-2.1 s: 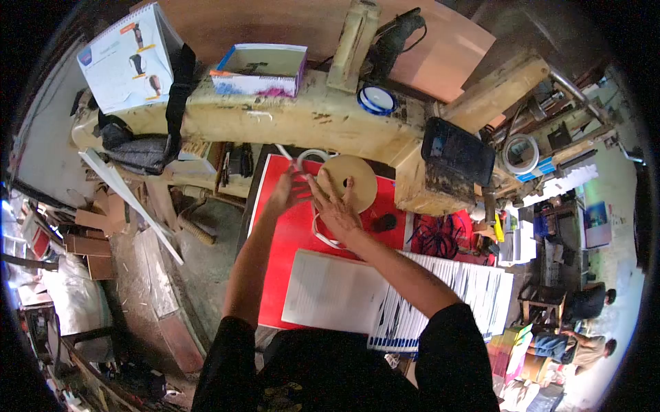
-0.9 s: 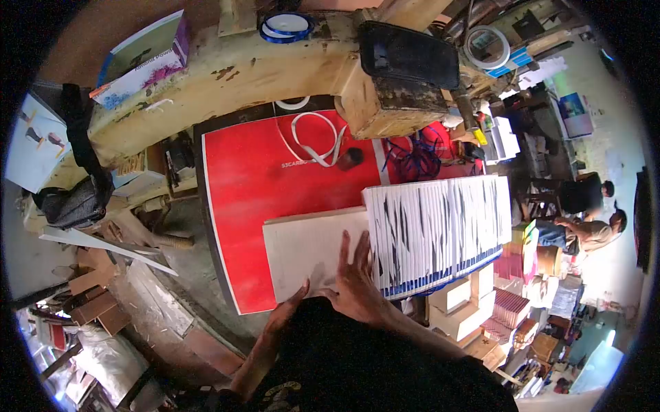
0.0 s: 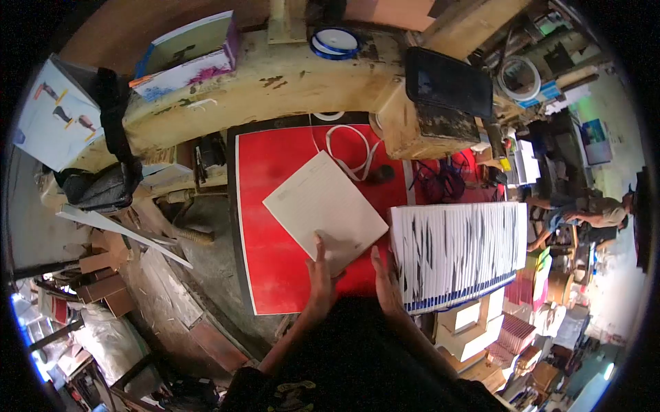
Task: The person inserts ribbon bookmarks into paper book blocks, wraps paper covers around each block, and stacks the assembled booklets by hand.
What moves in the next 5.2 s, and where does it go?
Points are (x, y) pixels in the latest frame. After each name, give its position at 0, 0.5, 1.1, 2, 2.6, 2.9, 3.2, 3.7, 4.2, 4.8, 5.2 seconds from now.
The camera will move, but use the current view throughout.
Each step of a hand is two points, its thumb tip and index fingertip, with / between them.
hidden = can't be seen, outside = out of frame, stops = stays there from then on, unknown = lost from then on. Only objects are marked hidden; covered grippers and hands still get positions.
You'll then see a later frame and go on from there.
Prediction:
cream paper stack: (325, 212) (293, 147) (295, 135) stops
batch of white book blocks with ribbons: (411, 257) (411, 257) (411, 257) (410, 258) (282, 235) (268, 231) (266, 222) stops
batch of white book blocks with ribbons: hidden hidden hidden hidden (447, 250) (447, 250) (447, 250) (447, 250) (449, 254) (438, 255) (330, 291)
left hand: (319, 241)/(326, 248) (300, 158)/(306, 157) (424, 270)/(451, 267) (394, 268)/(440, 267) (276, 242)/(268, 224) (253, 236)/(250, 229) (386, 253)/(387, 212) (447, 259)/(484, 256) (450, 261)/(472, 257) (420, 269)/(464, 263) (324, 288)/(333, 229)
right hand: (373, 253)/(384, 245) (377, 260)/(389, 252) (396, 315)/(397, 294) (449, 273)/(467, 250) unknown

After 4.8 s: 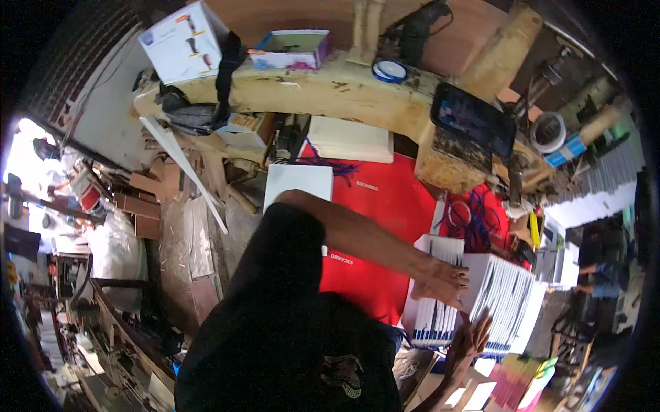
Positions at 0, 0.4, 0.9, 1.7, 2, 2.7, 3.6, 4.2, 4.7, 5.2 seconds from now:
batch of white book blocks with ribbons: (435, 288) (318, 245) (336, 208) stops
batch of white book blocks with ribbons: (487, 299) (487, 299) (487, 299) (487, 299) (476, 302) (406, 261) (291, 201) (309, 200) stops
batch of white book blocks with ribbons: hidden hidden (504, 306) (504, 306) (504, 306) (504, 306) (504, 306) (506, 310) (504, 315) (474, 325)
left hand: (412, 293)/(457, 305) (311, 221)/(343, 201) (283, 176)/(302, 136) (474, 307)/(500, 314) (460, 303)/(493, 319) (395, 297)/(396, 234) (270, 171)/(238, 130) (496, 318)/(540, 323) (498, 320)/(528, 319) (476, 329)/(465, 291)
right hand: (464, 328)/(467, 314) (466, 328)/(466, 314) (463, 332)/(499, 327) (491, 350)/(497, 334) unknown

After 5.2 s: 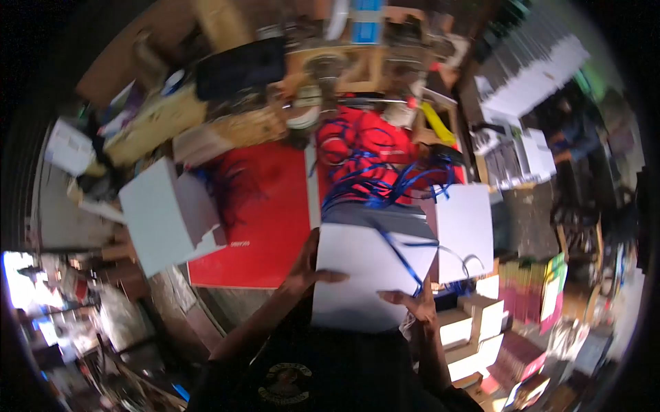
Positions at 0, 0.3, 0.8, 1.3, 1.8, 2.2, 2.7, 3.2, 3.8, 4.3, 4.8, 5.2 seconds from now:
batch of white book blocks with ribbons: (371, 266) (370, 230) (315, 239) (321, 251) (325, 239) (326, 239) (316, 239) (314, 237) (355, 241) (359, 246) stops
left hand: (346, 275)/(333, 232) (309, 232)/(318, 210) (260, 269)/(226, 242) (278, 270)/(261, 211) (280, 259)/(274, 237) (300, 259)/(294, 231) (285, 249)/(282, 219) (295, 250)/(293, 220) (265, 238)/(258, 234) (336, 263)/(329, 246) (344, 262)/(324, 242) (372, 244)/(367, 208)
right hand: (383, 295)/(400, 263) (371, 261)/(402, 208) (309, 263)/(309, 217) (314, 280)/(307, 214) (367, 274)/(421, 225) (354, 269)/(388, 223) (359, 266)/(385, 224) (335, 263)/(333, 216) (376, 262)/(372, 249) (379, 268)/(380, 258) (336, 186)/(327, 180) (355, 172)/(344, 169)

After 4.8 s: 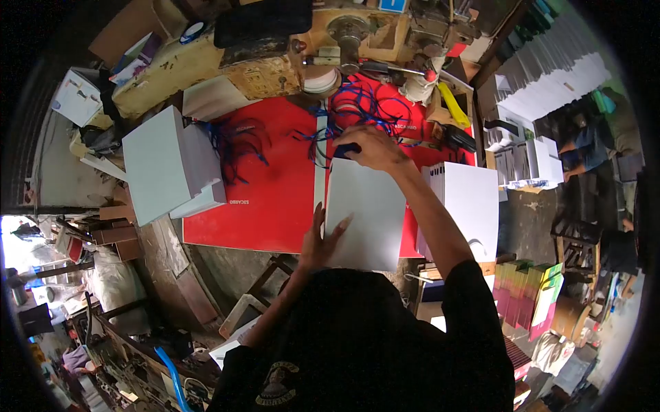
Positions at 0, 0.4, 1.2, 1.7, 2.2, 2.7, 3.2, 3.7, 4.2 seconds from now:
white book block: (366, 214) (366, 214) (370, 219) (371, 218) (362, 215) (271, 216) (268, 210) stops
white book block: hidden hidden hidden hidden hidden (359, 215) (359, 215) (364, 220) (268, 215)
left hand: (346, 228)/(326, 207) (378, 211)/(377, 172) (388, 206)/(383, 168) (390, 196)/(378, 166) (338, 218)/(324, 204) (247, 218)/(249, 214) (384, 197)/(369, 161) (367, 186)/(356, 164) (371, 182)/(353, 157)
right hand: (346, 148)/(338, 141) (368, 135)/(357, 132) (422, 154)/(422, 146) (349, 283)/(349, 284) (388, 242)/(406, 224) (359, 163)/(351, 147) (391, 133)/(383, 128) (430, 188)/(425, 180) (388, 266)/(394, 259)

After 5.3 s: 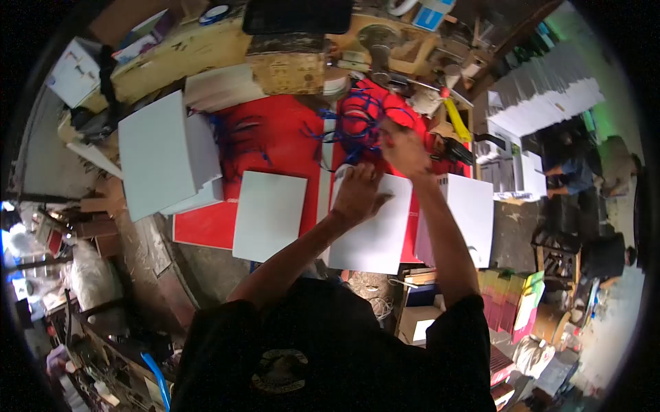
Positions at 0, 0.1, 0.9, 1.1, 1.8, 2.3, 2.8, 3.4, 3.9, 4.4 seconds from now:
white book block: (371, 222) (371, 222) (366, 225) (369, 225) (362, 215) (261, 220) stops
left hand: (393, 197)/(381, 169) (392, 198)/(380, 171) (389, 198)/(375, 176) (378, 171)/(369, 168) (333, 219)/(322, 212) (271, 213)/(250, 196) (359, 229)/(331, 198) (393, 202)/(381, 173) (384, 187)/(378, 167) (361, 196)/(337, 162)
right hand: (382, 137)/(384, 126) (405, 143)/(405, 131) (430, 174)/(429, 168) (408, 260)/(405, 251) (383, 258)/(389, 246) (356, 155)/(339, 150) (400, 121)/(397, 102) (363, 153)/(359, 151) (440, 216)/(436, 210) (383, 277)/(388, 267)

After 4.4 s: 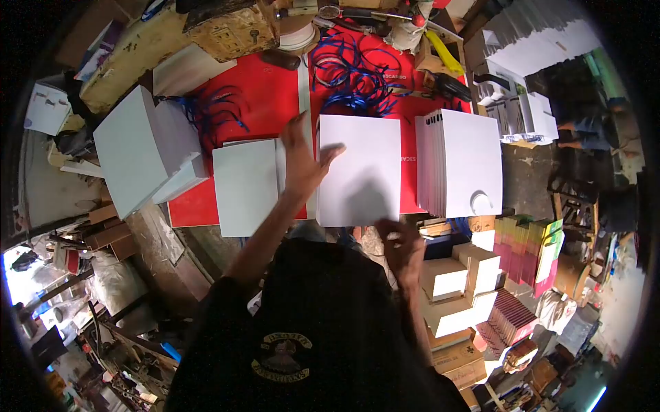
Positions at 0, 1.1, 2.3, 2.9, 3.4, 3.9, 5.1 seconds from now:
white book block: (254, 184) (254, 184) (254, 184) (254, 184) (254, 184) (254, 184) (316, 184)
white book block: (246, 187) hidden (233, 187) (340, 298) (371, 147) (478, 162) (450, 177)
white book block: (359, 170) (245, 191) (405, 189) (404, 236) (356, 231) (475, 164) (448, 181)
left hand: (341, 145)/(305, 112) (220, 202)/(221, 205) (221, 210)/(214, 200) (321, 296)/(328, 290) (321, 213)/(312, 193) (249, 199)/(218, 191) (239, 189)/(236, 178)
right hand: (379, 232)/(384, 221) (347, 139)/(344, 131) (418, 222)/(427, 207) (402, 208)/(389, 182) (374, 242)/(379, 223) (486, 199)/(488, 183) (314, 213)/(320, 189)

